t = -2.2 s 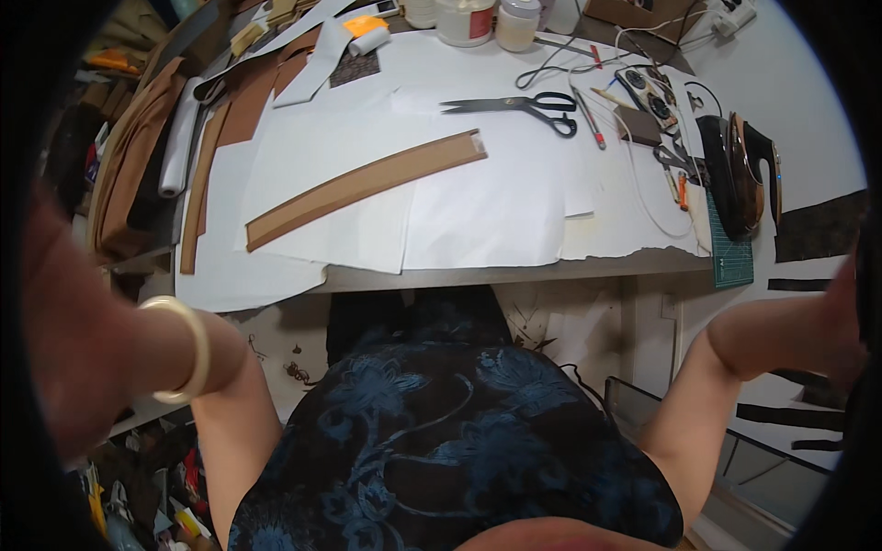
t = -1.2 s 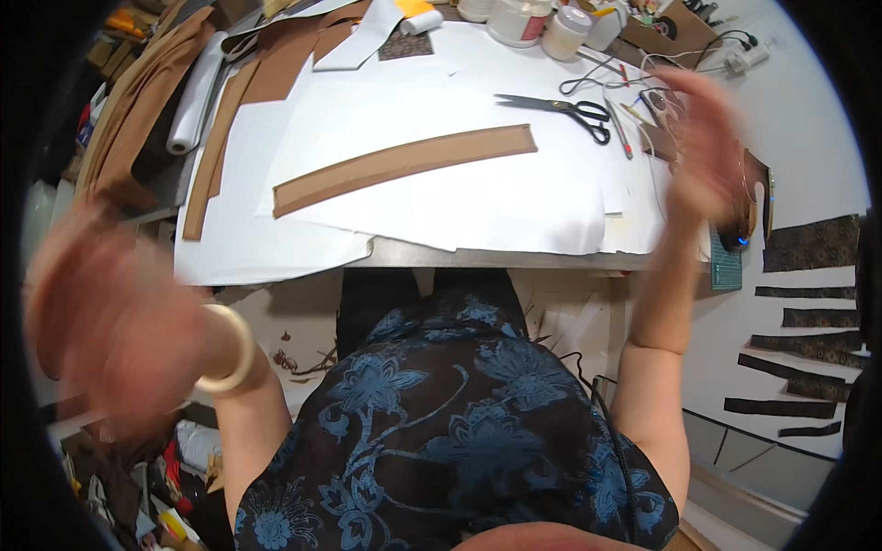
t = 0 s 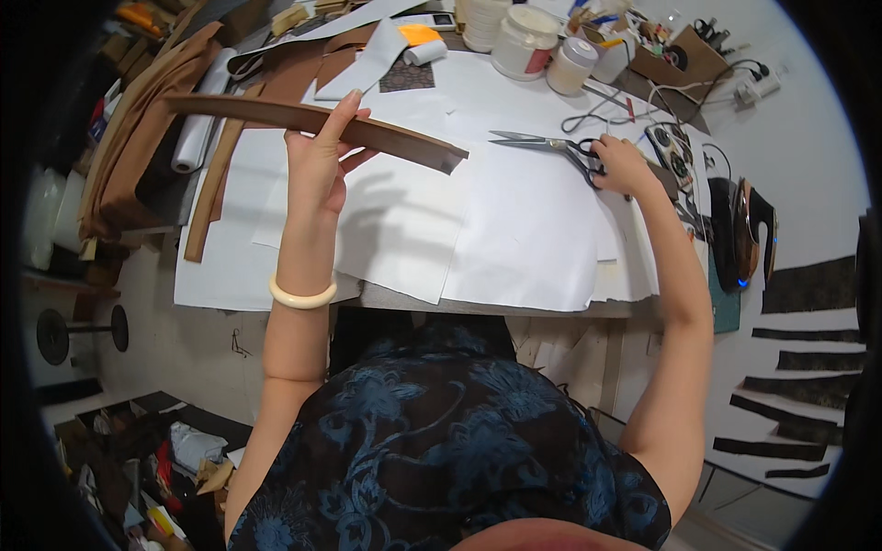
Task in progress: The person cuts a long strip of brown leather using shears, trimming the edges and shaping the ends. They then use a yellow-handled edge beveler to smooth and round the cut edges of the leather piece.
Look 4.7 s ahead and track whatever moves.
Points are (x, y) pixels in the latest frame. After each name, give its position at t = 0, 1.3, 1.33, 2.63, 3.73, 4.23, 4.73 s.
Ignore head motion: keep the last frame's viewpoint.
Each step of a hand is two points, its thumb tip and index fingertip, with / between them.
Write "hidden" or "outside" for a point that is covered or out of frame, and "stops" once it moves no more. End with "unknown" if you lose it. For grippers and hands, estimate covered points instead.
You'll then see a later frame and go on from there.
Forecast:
long brown leather strip with folded edges: (328, 124) (271, 115) (271, 116) (264, 99) (269, 111) (292, 118) (244, 128)
large black shears: (562, 146) (476, 283) (475, 284) (479, 280) (443, 98) (432, 108) (501, 218)
left hand: (358, 95)/(341, 103) (225, 102)/(256, 99) (226, 102)/(256, 99) (218, 87)/(229, 67) (269, 140)/(260, 61) (285, 121)/(260, 82) (214, 125)/(254, 114)
right hand: (602, 174)/(596, 153) (518, 367)/(492, 316) (519, 368)/(492, 316) (518, 366)/(502, 313) (380, 188)/(436, 155) (382, 233)/(429, 192) (506, 302)/(490, 270)

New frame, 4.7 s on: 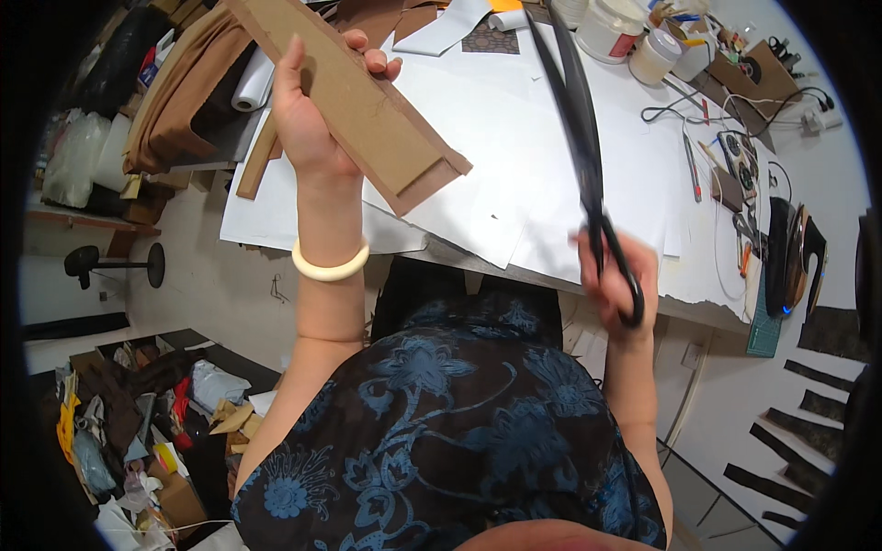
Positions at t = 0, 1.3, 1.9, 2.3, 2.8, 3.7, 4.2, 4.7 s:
long brown leather strip with folded edges: (317, 66) (321, 58) (313, 57) (303, 56) (404, 98) (426, 244) (420, 233) (424, 239)
large black shears: (591, 186) (554, 258) (551, 260) (559, 265) (648, 131) (629, 183) (599, 233) (602, 230)
left hand: (296, 46)/(344, 38) (255, 44)/(314, 7) (236, 37)/(308, 7) (230, 51)/(295, 12) (352, 80)/(370, 40) (460, 134)/(494, 229) (439, 125)/(481, 225) (451, 131)/(487, 229)
right hand: (588, 272)/(573, 237) (580, 348)/(558, 297) (577, 350)/(557, 304) (591, 358)/(563, 309) (539, 212)/(581, 193) (601, 251)/(630, 224) (608, 293)/(631, 254) (604, 287)/(632, 252)

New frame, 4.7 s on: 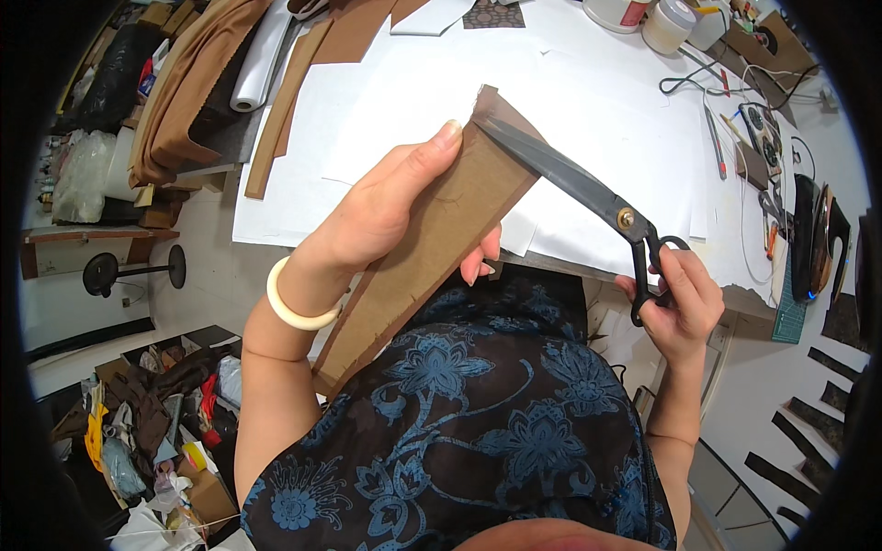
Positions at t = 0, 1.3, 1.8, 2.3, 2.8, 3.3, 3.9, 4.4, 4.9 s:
long brown leather strip with folded edges: (427, 241) (431, 247) (430, 248) (427, 180) (375, 220) (363, 221) (405, 166) (412, 162) (402, 169)
large black shears: (624, 216) (623, 218) (624, 214) (654, 190) (606, 214) (614, 215) (583, 221) (583, 221) (601, 208)
left hand: (448, 120)/(497, 225) (457, 120)/(509, 211) (459, 120)/(510, 212) (438, 126)/(468, 161) (444, 135)/(450, 124) (436, 142)/(439, 125) (414, 182)/(429, 139) (410, 179)/(432, 129) (428, 175)/(432, 153)
right hand: (628, 277)/(657, 241) (618, 275)/(652, 238) (625, 270)/(651, 237) (621, 263)/(656, 228) (598, 278)/(634, 240) (601, 283)/(635, 243) (580, 307)/(605, 244) (580, 312)/(600, 248) (585, 294)/(607, 237)

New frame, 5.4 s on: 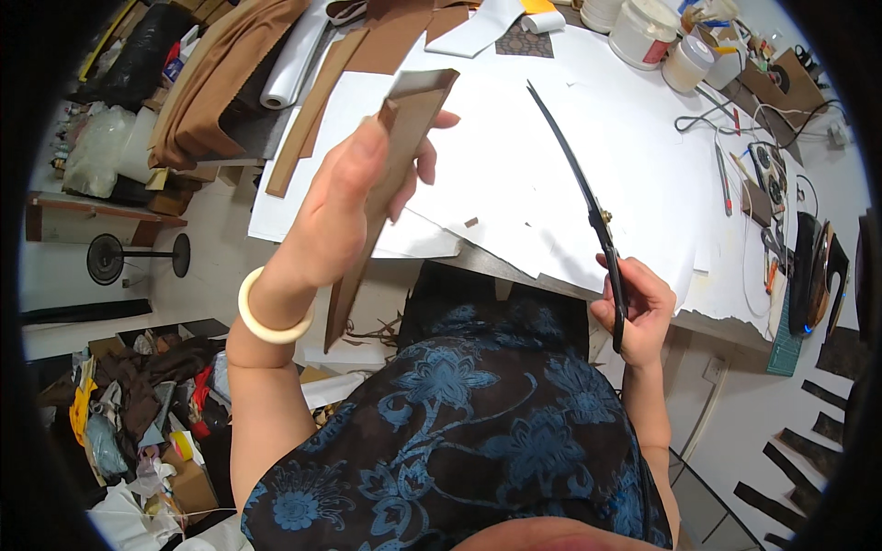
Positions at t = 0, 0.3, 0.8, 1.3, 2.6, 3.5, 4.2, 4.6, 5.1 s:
long brown leather strip with folded edges: (386, 179) (287, 190) (412, 231) (345, 125) (321, 85) (321, 87) (310, 93) (307, 111) (293, 120)
large black shears: (598, 218) (590, 208) (569, 96) (534, 122) (557, 273) (559, 273) (547, 273) (535, 281) (525, 293)
left hand: (382, 121)/(446, 127) (189, 63)/(371, 81) (510, 141)/(493, 184) (205, 260)/(204, 178) (328, 72)/(352, 62) (308, 75)/(332, 66) (293, 78)/(310, 67) (264, 98)/(296, 83) (241, 118)/(276, 107)
right hand: (583, 307)/(604, 254) (577, 309)/(594, 245) (528, 160)/(546, 143) (508, 187)/(518, 176) (598, 349)/(562, 313) (599, 352)/(565, 315) (579, 355)/(560, 320) (568, 369)/(544, 323) (569, 377)/(540, 336)

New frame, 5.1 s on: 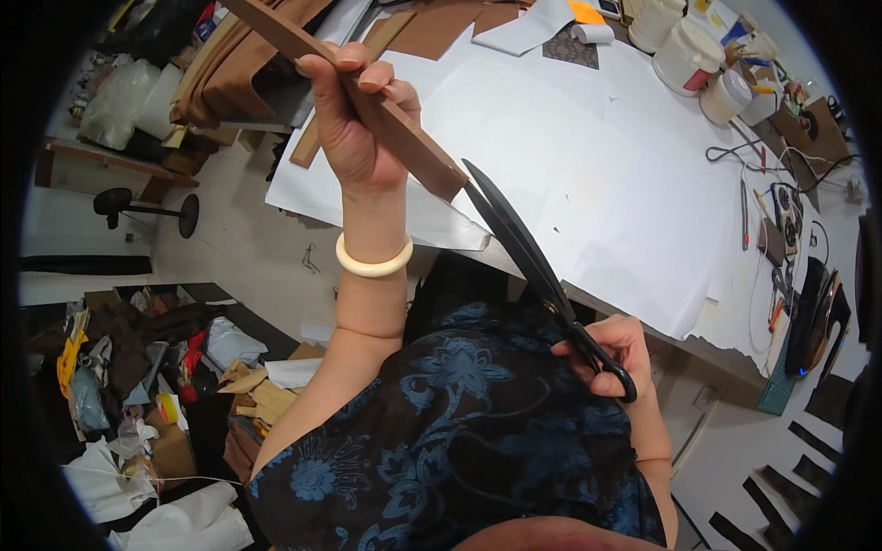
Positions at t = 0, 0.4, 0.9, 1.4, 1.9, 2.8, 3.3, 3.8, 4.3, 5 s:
long brown leather strip with folded edges: (345, 85) (342, 86) (332, 90) (355, 87) (379, 79) (402, 90) (404, 90) (390, 87) (317, 98) (416, 104)
large black shears: (553, 298) (554, 306) (546, 307) (622, 192) (593, 257) (577, 256) (581, 254) (615, 239) (591, 248) (579, 276)
left hand: (288, 74)/(329, 69) (277, 80)/(319, 73) (269, 83)/(309, 74) (317, 64)/(369, 56) (337, 57)/(398, 68) (358, 65)/(417, 74) (363, 62)/(430, 65) (349, 65)/(412, 62) (281, 65)/(316, 56) (425, 40)/(452, 47)
right hand: (586, 386)/(561, 342) (596, 390)/(561, 352) (590, 393)/(559, 353) (582, 280)/(616, 240) (603, 276)/(634, 253) (592, 265)/(609, 240) (593, 260)/(609, 238) (583, 263)/(617, 244) (613, 331)/(607, 273) (634, 354)/(606, 297)

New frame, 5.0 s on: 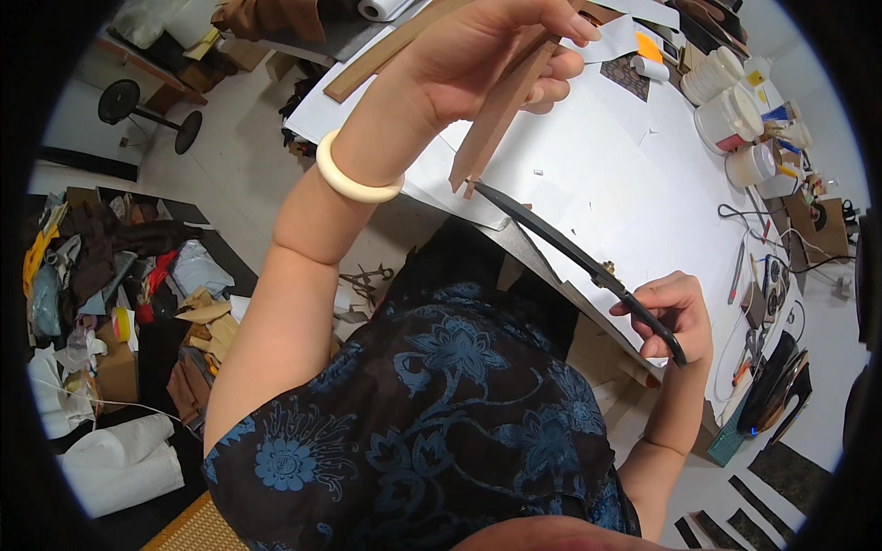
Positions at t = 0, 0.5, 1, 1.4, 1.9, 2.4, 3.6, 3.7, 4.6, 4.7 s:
long brown leather strip with folded edges: (526, 66) (528, 69) (526, 24) (650, 70) (658, 97) (595, 88) (542, 19) (544, 19) (552, 22) (553, 23)
large black shears: (602, 275) (601, 276) (629, 259) (782, 163) (796, 235) (708, 217) (610, 297) (611, 298) (617, 304) (616, 305)
left hand: (559, 17)/(582, 34) (561, 23)/(578, 37) (552, 35)/(564, 34) (507, 198)/(535, 129) (453, 74)/(434, 39) (602, 45)/(592, 49) outside outside outside outside
right hand: (639, 359)/(619, 302) (632, 360)/(619, 303) (631, 356)/(633, 288) (707, 178)/(729, 179) (742, 171)/(750, 181) (610, 216)/(644, 218) (622, 384)/(592, 335) (622, 384)/(593, 335) (629, 392)/(592, 340) (630, 392)/(592, 341)

